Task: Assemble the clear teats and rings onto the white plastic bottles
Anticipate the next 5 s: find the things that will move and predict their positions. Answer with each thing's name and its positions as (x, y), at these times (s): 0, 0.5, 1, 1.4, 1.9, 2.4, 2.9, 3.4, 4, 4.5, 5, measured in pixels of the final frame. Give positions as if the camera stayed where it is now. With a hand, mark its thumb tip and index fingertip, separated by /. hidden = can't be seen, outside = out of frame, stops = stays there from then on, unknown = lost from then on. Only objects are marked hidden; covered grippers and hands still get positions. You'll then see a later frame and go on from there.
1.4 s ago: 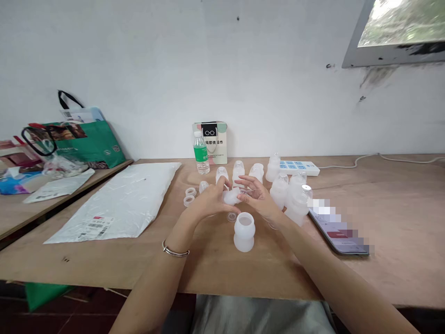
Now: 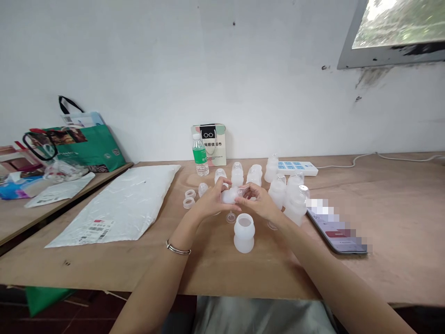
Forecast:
white plastic baby bottle: (229, 196) (230, 194) (229, 194) (230, 196) (233, 193) (235, 193) (244, 189) (261, 196) (255, 190) (256, 193) (247, 198)
clear teat with screw ring: (238, 193) (239, 191) (240, 192) (240, 192) (240, 188) (254, 185) (265, 173) (269, 163) (244, 183) (247, 185) (250, 182)
clear domed bottle cap: (203, 189) (203, 189) (203, 189) (203, 189) (203, 189) (203, 189) (203, 189) (203, 191) (222, 173) (243, 183) (250, 180)
left hand: (240, 209)/(232, 187) (241, 201)/(240, 189) (241, 201)/(237, 191) (241, 205)/(232, 187) (240, 202)/(232, 184) (241, 206)/(238, 189) (246, 206)/(240, 189) (207, 185)/(205, 177) (224, 177)/(223, 163) (251, 190)/(250, 175) (250, 242)/(246, 219)
right hand: (235, 200)/(237, 192) (243, 190)/(241, 189) (239, 197)/(234, 183) (238, 199)/(238, 187) (237, 198)/(241, 189) (243, 196)/(246, 181) (251, 179)/(263, 175) (267, 165)/(264, 171) (241, 198)/(249, 184) (240, 198)/(243, 176) (241, 191)/(248, 184)

